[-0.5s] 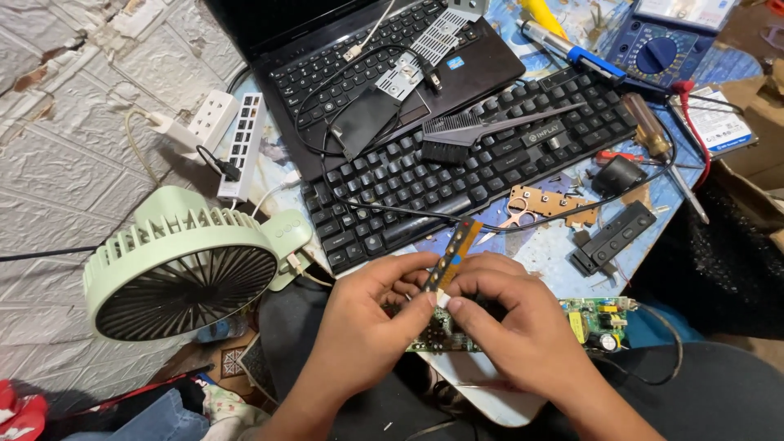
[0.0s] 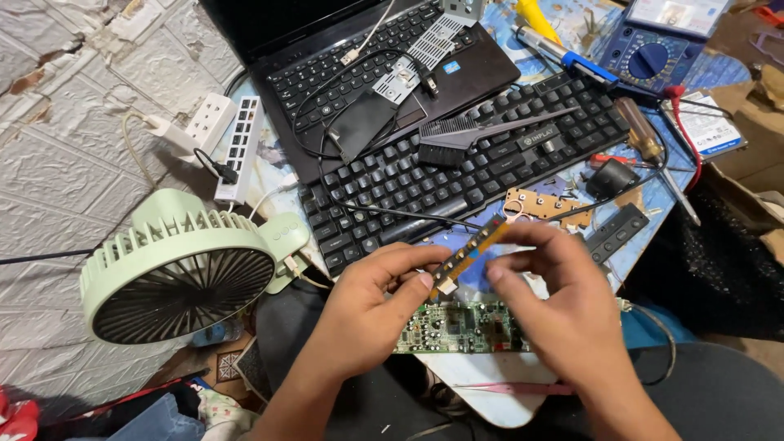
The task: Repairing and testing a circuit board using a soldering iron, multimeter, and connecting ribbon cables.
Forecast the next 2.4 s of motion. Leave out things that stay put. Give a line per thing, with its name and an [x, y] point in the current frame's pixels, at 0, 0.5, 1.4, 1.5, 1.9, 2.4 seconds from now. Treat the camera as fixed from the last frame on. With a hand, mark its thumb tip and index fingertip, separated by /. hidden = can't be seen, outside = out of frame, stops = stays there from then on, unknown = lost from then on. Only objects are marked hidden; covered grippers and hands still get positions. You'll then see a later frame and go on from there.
narrow button circuit board strip: [467, 255] [464, 270] [477, 354] [475, 361] [480, 367] [479, 358]
large green main circuit board: [502, 327] [502, 327] [502, 325] [500, 327] [502, 326] [501, 305]
left hand: [428, 274]/[451, 254] [428, 275]/[444, 251] [454, 366]/[444, 318] [453, 372]/[449, 329] [443, 381]/[444, 344] [446, 374]/[442, 343]
right hand: [496, 273]/[507, 230] [502, 270]/[503, 261] [541, 371]/[526, 348] [540, 373]/[522, 352] [537, 357]/[508, 298] [525, 327]/[512, 281]

